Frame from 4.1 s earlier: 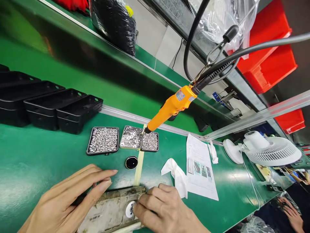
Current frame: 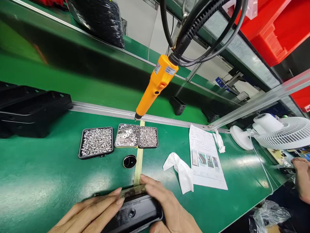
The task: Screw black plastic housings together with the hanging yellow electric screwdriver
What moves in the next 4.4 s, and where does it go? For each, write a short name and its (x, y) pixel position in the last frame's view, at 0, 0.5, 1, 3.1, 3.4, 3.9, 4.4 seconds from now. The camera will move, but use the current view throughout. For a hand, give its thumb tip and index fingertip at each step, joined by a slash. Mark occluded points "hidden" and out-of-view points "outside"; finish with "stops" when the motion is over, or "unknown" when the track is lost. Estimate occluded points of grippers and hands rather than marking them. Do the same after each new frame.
yellow electric screwdriver: (156, 86) (156, 86) (156, 86) (165, 102) (171, 108) (177, 111) (193, 125)
right hand: outside/(145, 183) outside/(137, 190) (163, 199)/(153, 165) (147, 104)/(148, 97) (151, 103)/(150, 95) (153, 98)/(149, 90) (159, 108)/(155, 98)

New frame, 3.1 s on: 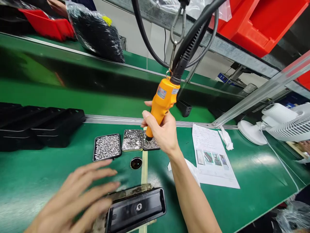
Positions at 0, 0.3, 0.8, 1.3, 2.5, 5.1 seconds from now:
yellow electric screwdriver: (161, 106) (165, 110) (170, 112) (181, 122) (174, 135) (158, 135)
left hand: (104, 201)/(115, 185) (106, 150)/(106, 149) (109, 142)/(106, 143) (115, 166)/(115, 166) (120, 178)/(123, 182) unknown
right hand: (142, 109)/(144, 102) (143, 108)/(144, 101) (140, 104)/(141, 97) (141, 110)/(143, 103) (96, 140)/(108, 136) (123, 133)/(130, 134)

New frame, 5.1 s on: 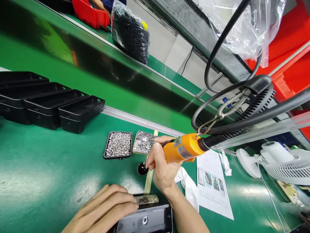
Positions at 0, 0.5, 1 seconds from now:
yellow electric screwdriver: (179, 149) (182, 150) (282, 209)
right hand: (155, 141)/(156, 142) (157, 142)/(159, 142) (219, 174)/(215, 174)

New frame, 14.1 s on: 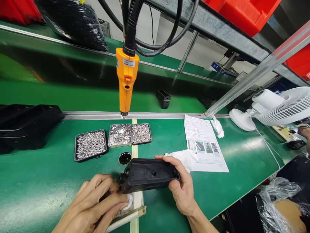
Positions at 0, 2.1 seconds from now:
black plastic housing: (151, 175) (130, 194)
left hand: (121, 203)/(124, 199) (105, 164)/(110, 153)
right hand: (172, 183)/(163, 158) (146, 140)/(143, 117)

